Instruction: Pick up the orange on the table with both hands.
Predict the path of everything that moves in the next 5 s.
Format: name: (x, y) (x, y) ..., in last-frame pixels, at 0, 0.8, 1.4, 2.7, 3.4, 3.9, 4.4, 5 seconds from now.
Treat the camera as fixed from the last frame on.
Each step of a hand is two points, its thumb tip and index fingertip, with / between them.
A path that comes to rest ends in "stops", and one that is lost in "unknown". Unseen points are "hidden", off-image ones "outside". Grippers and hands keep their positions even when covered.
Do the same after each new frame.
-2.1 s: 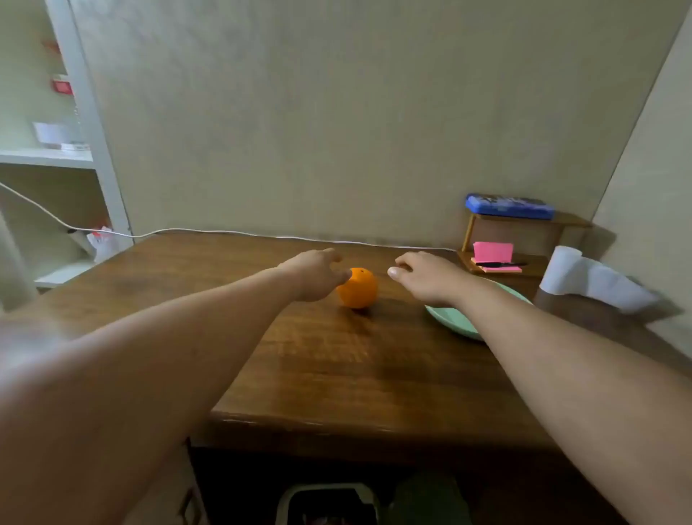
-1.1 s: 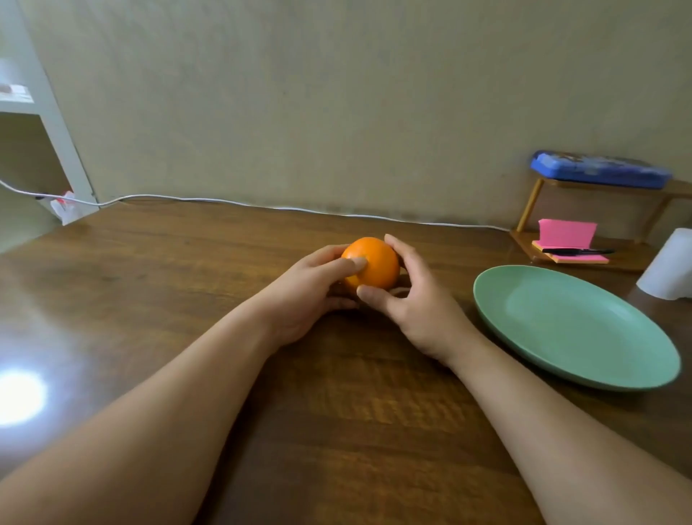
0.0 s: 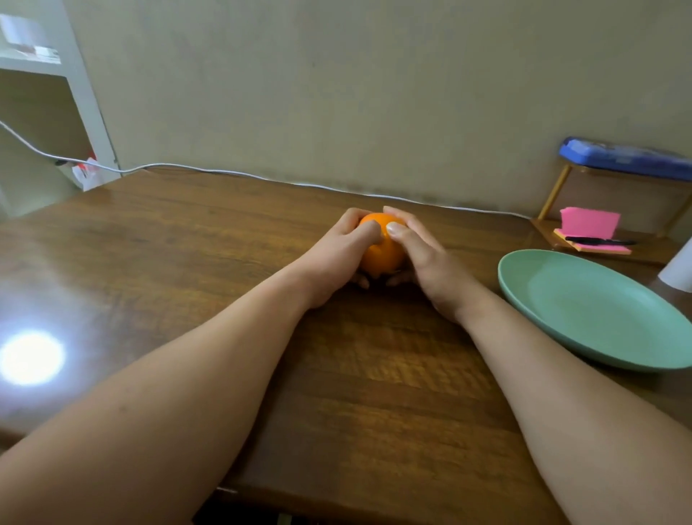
orange: (382, 242) (384, 246) (382, 244) (384, 238) (372, 242) (372, 237) (339, 237) (348, 233)
left hand: (382, 229)/(385, 224) (381, 230)/(390, 222) (374, 238)/(386, 223) (375, 245)/(382, 252) (360, 244)/(375, 251) (359, 240)/(372, 243) (327, 239)/(341, 243) (339, 229)/(338, 213)
right hand: (389, 220)/(378, 206) (387, 225)/(383, 211) (351, 270)/(375, 214) (357, 264)/(387, 204) (353, 266)/(381, 215) (342, 265)/(377, 210) (316, 265)/(338, 203) (320, 261)/(347, 202)

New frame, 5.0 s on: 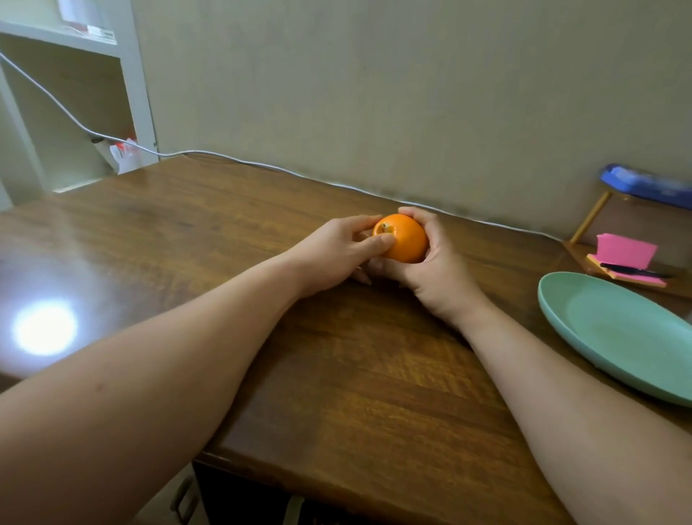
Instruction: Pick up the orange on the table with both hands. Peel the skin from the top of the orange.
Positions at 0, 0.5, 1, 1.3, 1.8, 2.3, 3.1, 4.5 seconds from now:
orange: (400, 238) (403, 237) (412, 233) (396, 232) (388, 233) (382, 242) (377, 230) (372, 232)
piece of orange peel: hidden hidden hidden hidden (427, 211) (421, 223) (432, 207) (387, 275)
left hand: (390, 233)/(386, 218) (382, 222)/(387, 217) (395, 205)/(398, 219) (387, 196)/(392, 211) (382, 190)/(385, 205) (402, 195)/(386, 220) (384, 187)/(398, 225) (383, 199)/(382, 200)
right hand: (368, 263)/(398, 207) (367, 261)/(402, 208) (379, 243)/(417, 210) (382, 225)/(398, 219) (413, 207)/(404, 236) (407, 228)/(409, 253) (433, 210)/(434, 234) (403, 231)/(397, 226)

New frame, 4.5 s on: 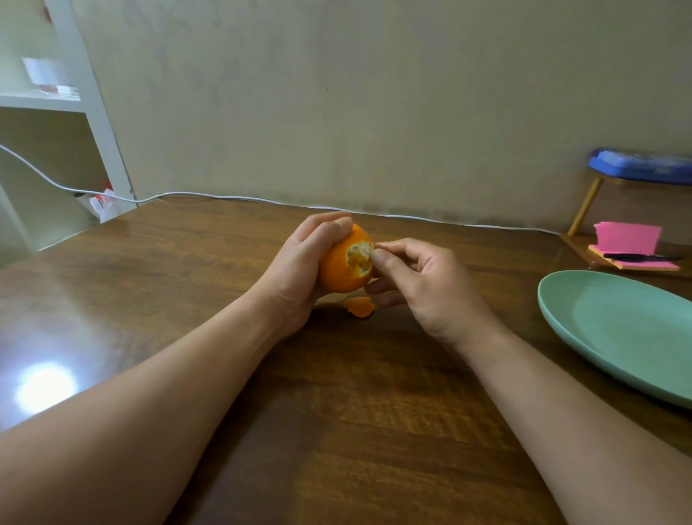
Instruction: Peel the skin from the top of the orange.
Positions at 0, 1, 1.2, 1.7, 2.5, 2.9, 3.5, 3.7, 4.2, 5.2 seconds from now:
orange: (345, 259) (343, 264) (346, 267) (340, 261) (342, 263) (345, 264) (346, 270) (339, 258) (349, 269) (350, 280)
left hand: (350, 223)/(352, 223) (356, 219)/(352, 229) (366, 225)/(359, 233) (347, 216)/(350, 228) (360, 220)/(353, 228) (363, 226)/(356, 230) (357, 230)/(360, 247) (341, 216)/(357, 240) (360, 227)/(368, 253) (366, 246)/(365, 251)
right hand: (376, 255)/(372, 248) (369, 264)/(366, 250) (362, 267)/(368, 257) (367, 260)/(364, 249) (369, 260)/(369, 283) (368, 268)/(373, 290) (379, 260)/(384, 290) (389, 251)/(376, 271) (379, 259)/(377, 286) (373, 280)/(377, 288)

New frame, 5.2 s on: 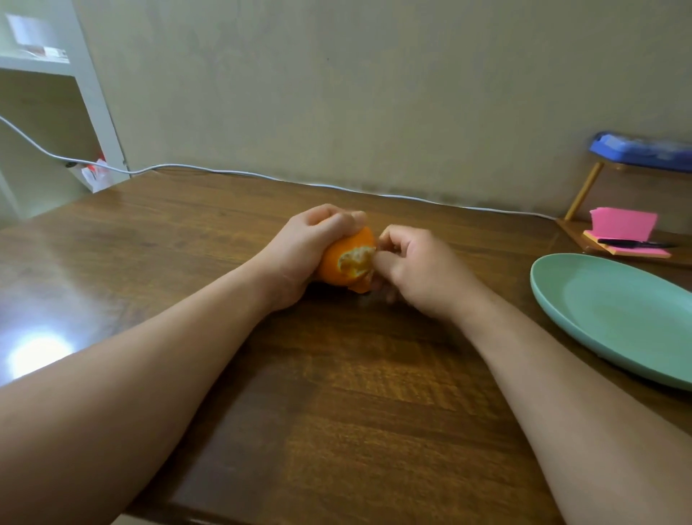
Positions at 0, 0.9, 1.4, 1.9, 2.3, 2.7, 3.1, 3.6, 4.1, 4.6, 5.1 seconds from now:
orange: (346, 254) (316, 221) (339, 229) (346, 240) (347, 238) (344, 232) (352, 241) (350, 250) (344, 250) (342, 251) (340, 244)
left hand: (362, 220)/(361, 227) (310, 177)/(312, 196) (341, 190)/(343, 210) (363, 205)/(356, 215) (363, 211)/(352, 209) (358, 199)/(346, 204) (368, 212)/(358, 209) (382, 228)/(351, 219) (362, 221)/(355, 231) (366, 229)/(348, 230) (359, 212)/(356, 221)
right hand: (369, 255)/(372, 264) (364, 257)/(358, 269) (360, 233)/(365, 230) (364, 240)/(373, 236) (361, 239)/(372, 234) (372, 226)/(370, 243) (372, 248)/(374, 263) (365, 262)/(373, 281) (376, 249)/(376, 281) (362, 258)/(376, 286) (365, 250)/(364, 280)

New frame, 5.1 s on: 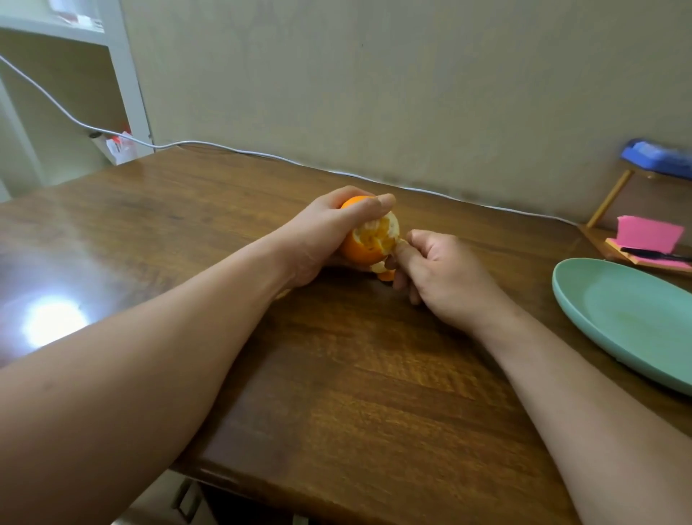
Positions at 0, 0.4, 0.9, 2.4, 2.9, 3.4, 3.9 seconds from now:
orange: (368, 231) (359, 225) (345, 211) (369, 236) (368, 233) (376, 235) (369, 237)
left hand: (390, 199)/(385, 209) (368, 186)/(379, 216) (351, 171)/(361, 199) (390, 201)/(389, 215) (389, 200)/(384, 211) (399, 209)/(388, 212) (394, 210)/(387, 219)
right hand: (393, 238)/(389, 267) (398, 230)/(389, 257) (407, 251)/(387, 249) (403, 235)/(411, 244) (401, 240)/(399, 234) (404, 239)/(404, 241) (401, 245)/(399, 244)

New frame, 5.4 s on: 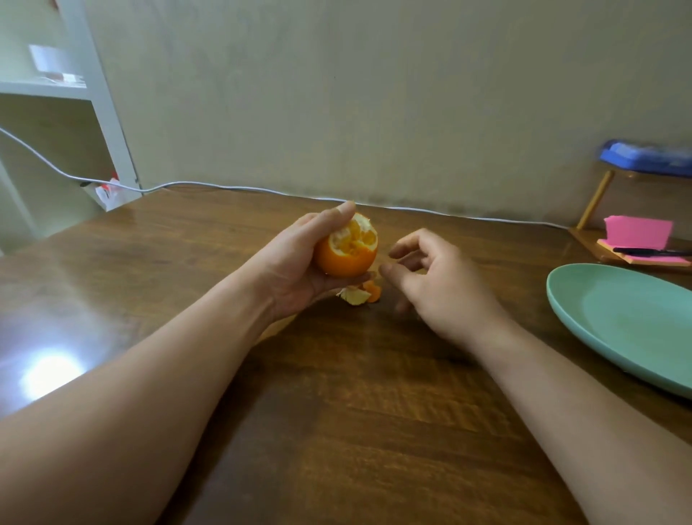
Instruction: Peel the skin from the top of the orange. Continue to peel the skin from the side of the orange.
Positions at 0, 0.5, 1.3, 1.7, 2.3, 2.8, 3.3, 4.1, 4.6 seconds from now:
orange: (346, 245) (356, 241) (353, 240) (363, 244) (355, 241) (360, 252) stops
left hand: (359, 207)/(353, 224) (379, 230)/(359, 201) (374, 218)/(361, 208) (395, 232)/(368, 204) (378, 219)/(361, 208) (366, 221)/(367, 225) (375, 217)/(368, 226) stops
right hand: (382, 261)/(390, 256) (379, 257)/(371, 279) (388, 243)/(370, 271) (382, 253)/(376, 279) (387, 245)/(371, 271) (387, 252)/(389, 279) (384, 263)/(389, 277) (383, 267)/(374, 290) (382, 266)/(374, 291)

